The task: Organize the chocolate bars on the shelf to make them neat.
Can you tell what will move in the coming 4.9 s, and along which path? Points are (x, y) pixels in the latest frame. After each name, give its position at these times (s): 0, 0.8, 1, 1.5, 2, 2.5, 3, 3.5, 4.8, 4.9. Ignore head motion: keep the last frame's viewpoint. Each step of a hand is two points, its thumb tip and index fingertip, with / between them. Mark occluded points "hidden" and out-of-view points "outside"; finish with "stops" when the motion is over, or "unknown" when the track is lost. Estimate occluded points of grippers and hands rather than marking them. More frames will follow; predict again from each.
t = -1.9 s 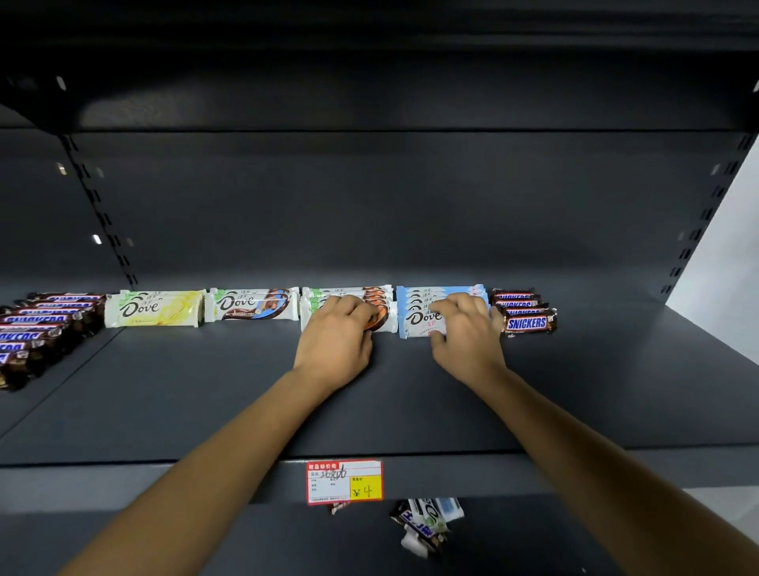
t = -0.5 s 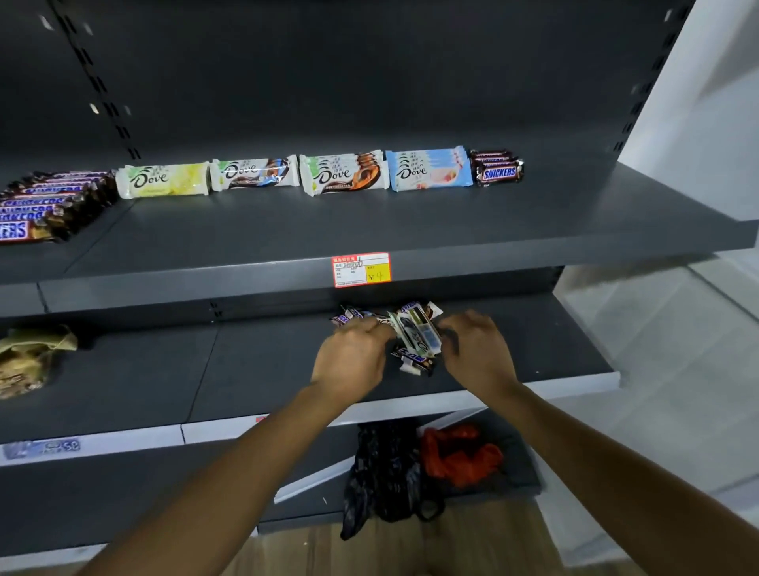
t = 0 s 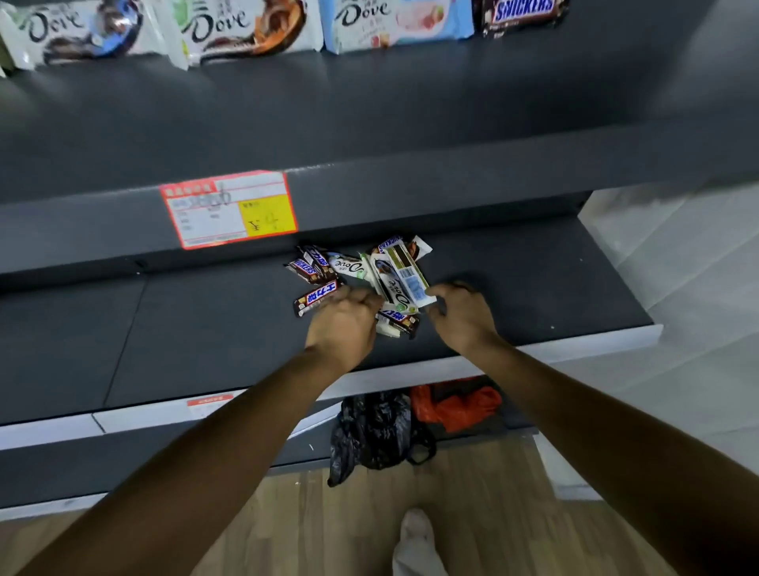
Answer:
white and blue Dove bar: (395, 289) (395, 289) (391, 306) (386, 315) (359, 352) (231, 356) outside outside (69, 20) (69, 24)
white and blue Dove bar: (406, 273) (405, 258) (407, 262) (406, 283) (383, 319) (280, 298) (117, 112) outside outside outside
left hand: (368, 318)/(376, 295) (367, 293)/(405, 267) (368, 291)/(400, 274) (364, 320)/(356, 303) (331, 367)/(322, 345) (228, 388)/(219, 325) outside outside (54, 27)/(54, 14) (60, 33)/(54, 4)
right hand: (432, 301)/(427, 287) (410, 288)/(403, 279) (409, 296)/(411, 277) (431, 315)/(429, 283) (422, 351)/(414, 304) (356, 357)/(351, 287) (280, 244)/(272, 132) (288, 22)/outside outside outside

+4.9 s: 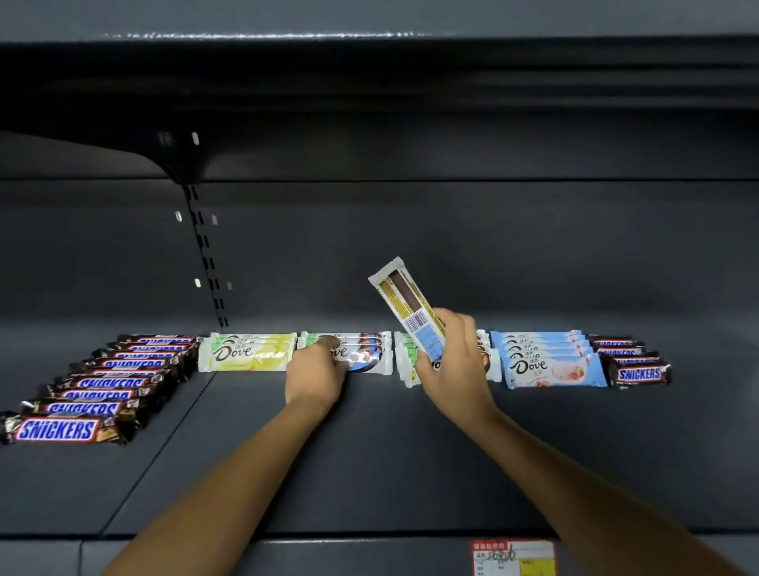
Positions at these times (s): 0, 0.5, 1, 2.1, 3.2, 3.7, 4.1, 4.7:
white and blue Dove bar: (350, 357) (352, 359) (378, 361) (378, 361) hidden hidden hidden hidden
white and blue Dove bar: (409, 310) (405, 320) (413, 328) (421, 328) (363, 361) (358, 363) (361, 362) (380, 364)
left hand: (339, 359)/(335, 338) (346, 359)/(342, 336) (372, 344)/(354, 290) (414, 359)/(408, 342) (336, 362)/(351, 341) (330, 360)/(342, 345) (327, 360)/(337, 343) (356, 385)/(362, 356)
right hand: (422, 351)/(431, 310) (418, 359)/(426, 318) (438, 355)/(438, 314) (448, 357)/(440, 348) (373, 361)/(365, 333) (368, 395)/(355, 365) (369, 388)/(356, 359) (374, 401)/(373, 371)

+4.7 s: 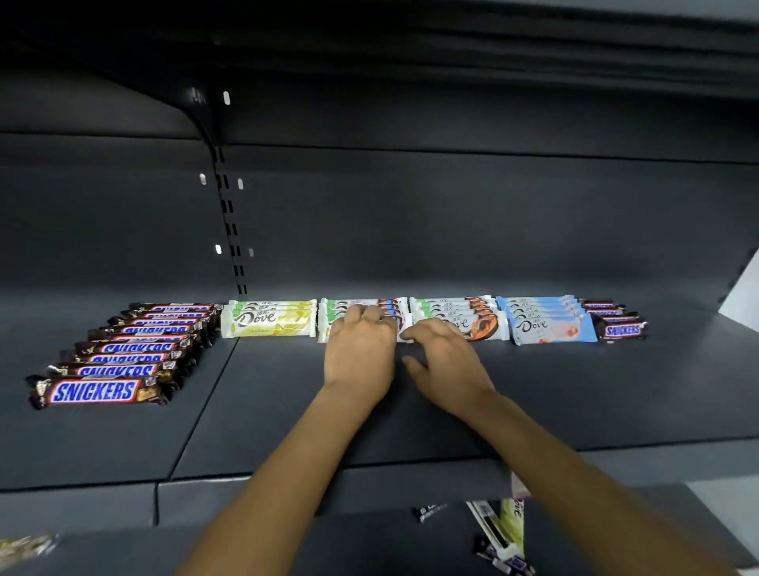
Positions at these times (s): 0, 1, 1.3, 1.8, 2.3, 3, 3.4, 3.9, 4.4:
white and blue Dove bar: (394, 329) (366, 323) stops
yellow Dove bar: (491, 527) (491, 527) (491, 527) (501, 529) (496, 534) (543, 543) outside (606, 493) (377, 415)
Snickers bar: (503, 559) (503, 559) (503, 559) (503, 559) (504, 564) (583, 570) (671, 547) (669, 465) (479, 389)
left hand: (390, 342)/(391, 316) (563, 568)/(569, 546) (501, 561)/(509, 529) (476, 534)/(501, 497) (480, 525)/(492, 513) (532, 535)/(537, 516) outside/(657, 547) (606, 521)/(589, 446) (369, 435)/(381, 380)
right hand: (406, 355)/(402, 330) (606, 563)/(601, 552) (553, 569)/(548, 557) (520, 572)/(512, 550) outside/(520, 553) outside/(596, 559) outside/(704, 544) (692, 508)/(711, 466) (487, 422)/(501, 384)

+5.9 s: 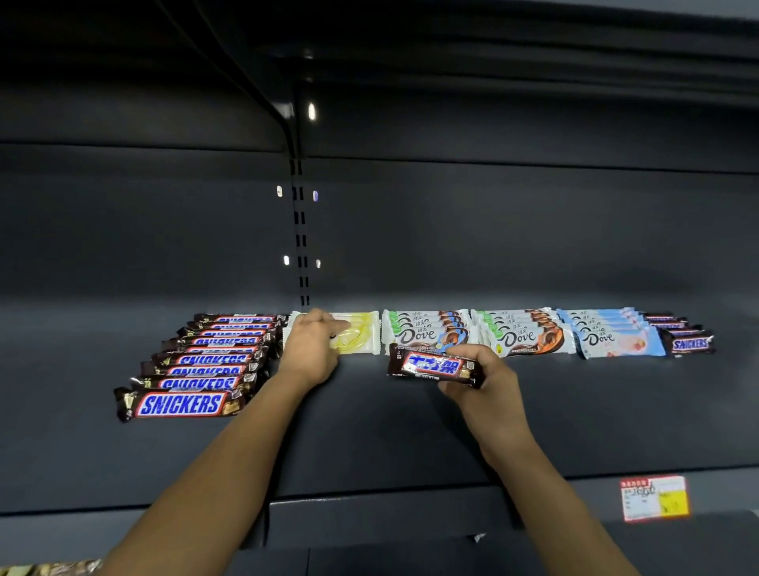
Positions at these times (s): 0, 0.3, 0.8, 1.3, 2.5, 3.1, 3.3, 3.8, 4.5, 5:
Snickers bar: (434, 366) (434, 370) (437, 369) (425, 367) (465, 333) (582, 355) (616, 350) (671, 334) (681, 349) (681, 348)
left hand: (329, 347)/(346, 319) (329, 342)/(347, 316) (418, 349)/(427, 339) (429, 391)/(436, 366) (476, 312)/(492, 329) (606, 311)/(621, 336) (625, 305)/(659, 341) (650, 315)/(668, 339) (616, 327)/(636, 341) (629, 339)/(627, 355)
right hand: (440, 383)/(443, 354) (439, 390)/(442, 358) (439, 386)/(442, 358) (423, 382)/(422, 356) (505, 354)/(475, 327) (620, 364)/(612, 335) (642, 363)/(641, 338) (701, 346)/(693, 327) (706, 358)/(693, 331) (701, 354)/(690, 331)

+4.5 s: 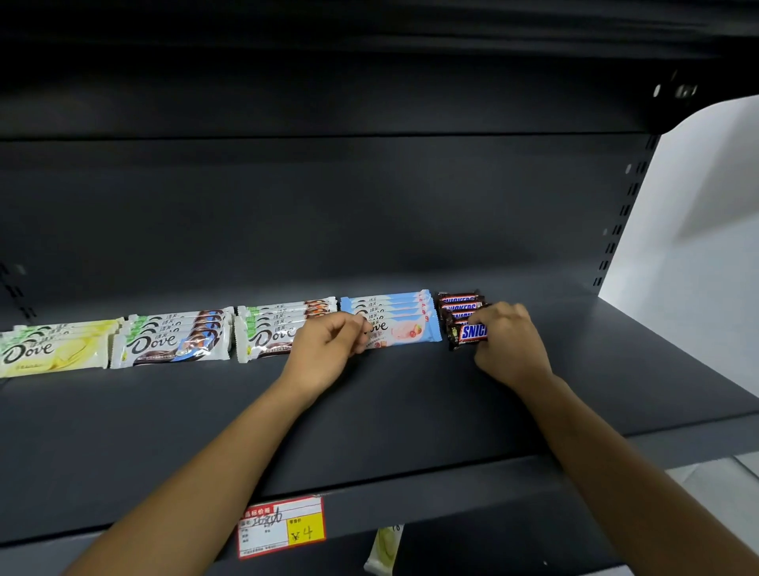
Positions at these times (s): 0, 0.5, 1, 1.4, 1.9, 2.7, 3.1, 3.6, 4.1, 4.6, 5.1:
Snickers bar: hidden hidden hidden (306, 535) (306, 535) (306, 535) (312, 527) (313, 518) (312, 552) outside outside
yellow Dove bar: (384, 550) (384, 550) (384, 550) (384, 550) (384, 550) (384, 550) (386, 537) (384, 538) (366, 566) outside outside
left hand: (356, 319)/(372, 333) (364, 331)/(367, 349) (350, 321)/(354, 332) (330, 389)/(341, 393) (320, 536)/(340, 525) outside/(316, 545) (307, 561)/(301, 521) (308, 542)/(302, 510) (305, 570)/(301, 549) outside/(274, 563) outside
right hand: (480, 341)/(473, 313) (475, 338)/(471, 313) (481, 334)/(479, 300) (428, 372)/(425, 360) (413, 523)/(397, 508) outside/(388, 571) (396, 572)/(372, 531) (388, 539)/(372, 513) outside/(378, 545) outside outside

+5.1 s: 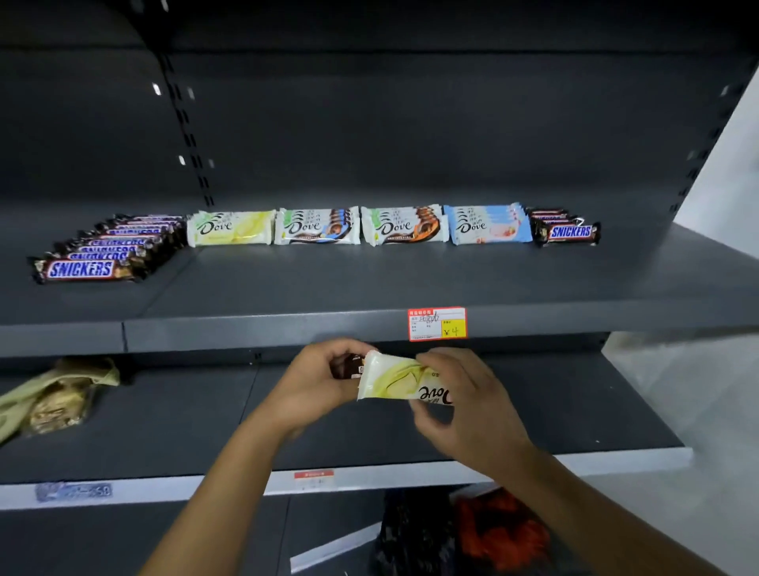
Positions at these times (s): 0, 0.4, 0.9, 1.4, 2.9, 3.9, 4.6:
Snickers bar: (347, 366) (342, 313) (377, 276) (350, 265) hidden hidden (200, 220)
yellow Dove bar: (406, 379) (398, 284) (417, 222) (392, 228) (227, 236) (226, 235) (218, 218)
left hand: (373, 391)/(381, 361) (347, 283)/(359, 253) (402, 227)/(417, 213) (381, 215)/(390, 229) (154, 193)/(175, 195) (140, 183)/(162, 179) (187, 190)/(190, 190)
right hand: (414, 398)/(417, 359) (394, 303)/(407, 263) (406, 234)/(419, 192) (421, 222)/(403, 186) (265, 248)/(249, 218) (239, 239)/(244, 218) (208, 204)/(209, 198)

